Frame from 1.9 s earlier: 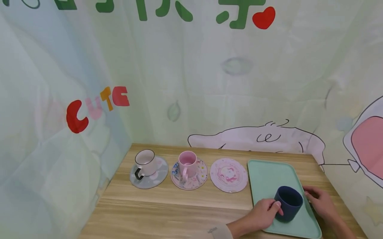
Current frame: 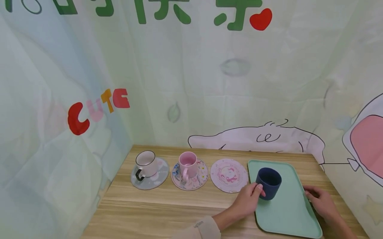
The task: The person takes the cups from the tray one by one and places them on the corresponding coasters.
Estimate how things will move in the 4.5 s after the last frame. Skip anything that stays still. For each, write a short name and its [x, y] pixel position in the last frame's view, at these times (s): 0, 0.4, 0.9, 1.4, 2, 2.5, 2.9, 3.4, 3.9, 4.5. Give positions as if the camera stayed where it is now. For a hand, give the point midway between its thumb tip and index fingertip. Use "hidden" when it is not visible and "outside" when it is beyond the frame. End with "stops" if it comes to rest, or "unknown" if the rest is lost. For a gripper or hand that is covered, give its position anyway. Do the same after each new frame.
dark blue cup: [268, 183] [261, 177] [253, 168] [246, 162] [238, 160] [232, 161] [232, 163] stops
left hand: [254, 188] [248, 182] [242, 175] [236, 169] [229, 167] [224, 167] [224, 168] [224, 169] [225, 170] [225, 172]

